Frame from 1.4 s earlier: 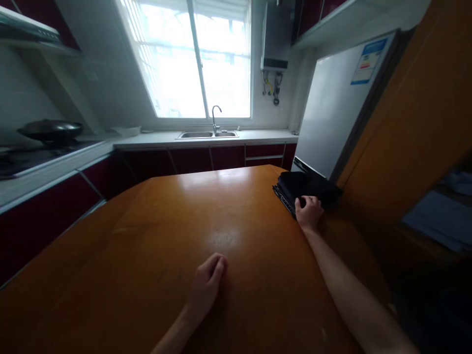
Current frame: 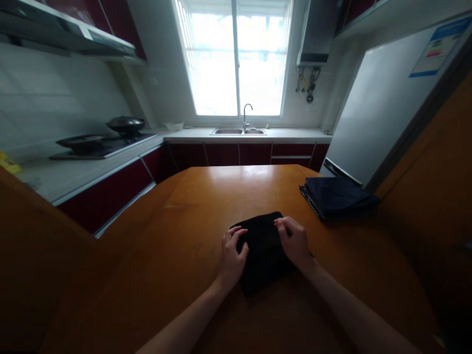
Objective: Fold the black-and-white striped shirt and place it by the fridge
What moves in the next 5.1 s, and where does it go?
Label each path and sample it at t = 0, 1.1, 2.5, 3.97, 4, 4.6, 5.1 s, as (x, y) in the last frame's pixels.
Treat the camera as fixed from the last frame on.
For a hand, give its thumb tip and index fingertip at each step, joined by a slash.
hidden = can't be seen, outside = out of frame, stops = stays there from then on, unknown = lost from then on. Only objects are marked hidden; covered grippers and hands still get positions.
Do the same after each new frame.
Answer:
black trousers with white side stripes: (263, 251) (213, 245) (157, 206) hidden hidden hidden (168, 206)
left hand: (245, 242)/(248, 232) (195, 192)/(201, 192) (159, 233)/(158, 225) unknown
right hand: (280, 223)/(274, 227) (279, 229)/(274, 231) (270, 238)/(265, 239) (267, 238)/(262, 240) stops

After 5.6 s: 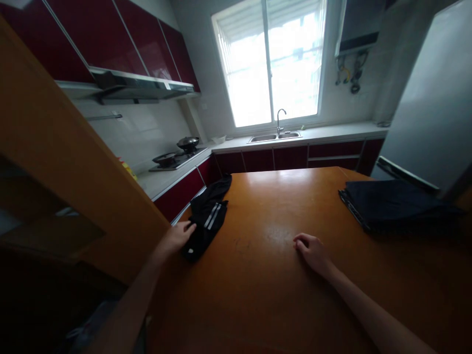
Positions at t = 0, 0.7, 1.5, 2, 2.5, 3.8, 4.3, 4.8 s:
black trousers with white side stripes: (209, 215) (228, 204) (222, 213) stops
navy blue garment: (395, 203) (395, 203) (395, 203) (395, 203) (394, 194) (267, 248) (276, 245) (273, 240)
left hand: (194, 227)/(193, 225) (231, 220)/(226, 211) (229, 207)/(224, 202) unknown
right hand: (297, 241)/(292, 242) (297, 241)/(291, 242) (296, 239)/(290, 239) (339, 210)/(338, 204) (362, 204)/(357, 207) (309, 232)/(304, 228) (318, 232)/(312, 232) (329, 223)/(325, 218)

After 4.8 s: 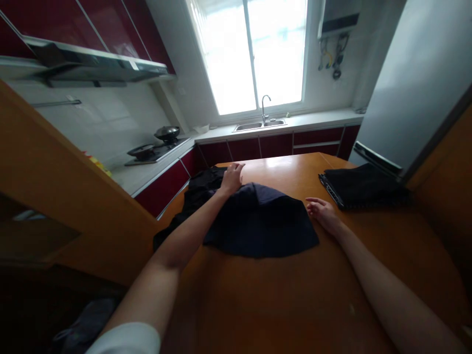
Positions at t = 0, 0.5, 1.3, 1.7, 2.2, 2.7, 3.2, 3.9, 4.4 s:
navy blue garment: (260, 224) (262, 221) (263, 228) (259, 235) (229, 155) (210, 182) (201, 205) stops
plain black garment: (364, 184) (364, 184) (364, 184) (364, 184) (364, 184) (364, 184) (364, 184) (326, 189) (271, 222)
left hand: (244, 178)/(249, 171) (251, 201)/(254, 198) (253, 213)/(258, 199) (255, 206)/(255, 205) (188, 90)/(201, 99) (174, 206)/(182, 202) (220, 222)/(222, 215) (254, 211)/(255, 207) (255, 215)/(259, 215)
right hand: (310, 204)/(307, 200) (296, 210)/(295, 209) (296, 212)/(293, 214) (301, 205)/(296, 208) (304, 201)/(301, 205) (302, 206)/(299, 208) (313, 200)/(308, 196) (294, 213)/(293, 216) (298, 206)/(293, 208)

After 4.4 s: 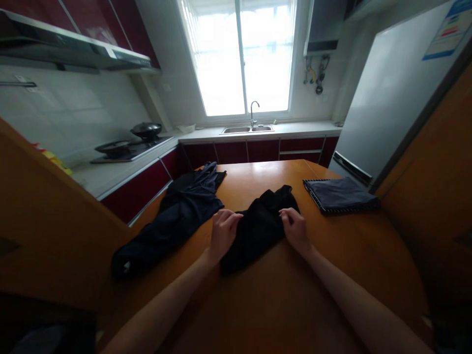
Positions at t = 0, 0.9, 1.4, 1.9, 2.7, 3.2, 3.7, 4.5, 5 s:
plain black garment: (258, 228) (270, 262) (267, 264) (238, 195) (180, 213) (183, 204) stops
gray garment with white trim: (341, 193) (341, 193) (341, 193) (341, 193) (341, 193) (341, 193) (341, 193) (349, 188) (270, 242)
left hand: (241, 220)/(246, 220) (243, 212)/(247, 217) (243, 215)/(245, 209) (200, 116)/(211, 130) (140, 248)/(151, 234) (178, 228)/(178, 217) (199, 223)/(200, 213) (213, 226)/(215, 221) (216, 229)/(220, 224)
right hand: (284, 212)/(279, 213) (290, 215)/(283, 214) (279, 227)/(272, 229) (289, 220)/(282, 218) (282, 222)/(277, 223) (290, 215)/(284, 214) (329, 201)/(326, 204) (333, 199)/(329, 199) (233, 290)/(230, 291)

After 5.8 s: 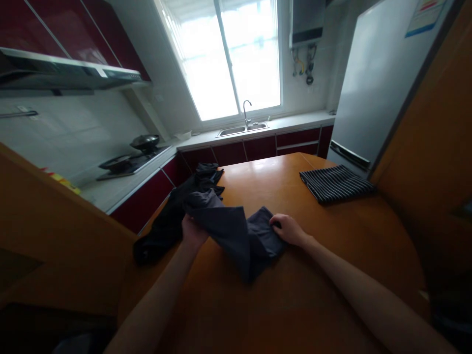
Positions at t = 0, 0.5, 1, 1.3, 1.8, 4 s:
gray garment with white trim: (235, 234) (250, 234) (250, 236) (256, 236) (260, 270) (195, 196)
left hand: (196, 207)/(203, 207) (219, 238)/(219, 228) (206, 281)/(199, 288) (243, 237)/(246, 230) (239, 215)/(241, 216) (152, 222)/(159, 222)
right hand: (273, 224)/(269, 222) (282, 213)/(278, 212) (294, 203)/(293, 197) (289, 203)/(288, 196) (292, 202)/(286, 198) (298, 206)/(293, 206)

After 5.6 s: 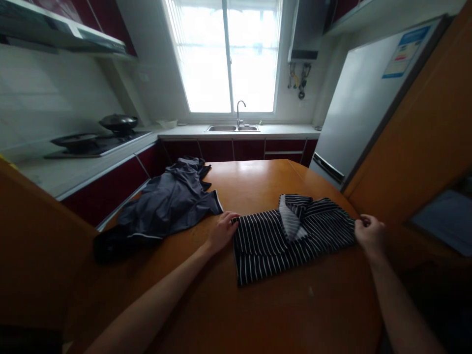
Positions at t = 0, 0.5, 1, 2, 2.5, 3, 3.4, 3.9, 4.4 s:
black-and-white striped shirt: (294, 236) (294, 234) (284, 238) (279, 230) (273, 270) (213, 183) (171, 123) (171, 202) (170, 200)
left hand: (237, 221)/(240, 217) (253, 252)/(259, 242) (222, 193)/(223, 191) (232, 257)/(244, 251) (278, 332)/(281, 295) unknown
right hand: (356, 217)/(357, 215) (302, 240)/(303, 227) (310, 264)/(306, 267) (311, 281)/(300, 280) (298, 232)/(294, 233) (336, 207)/(335, 204) (315, 216)/(312, 214) (309, 219)/(306, 218) (310, 220)/(307, 220)

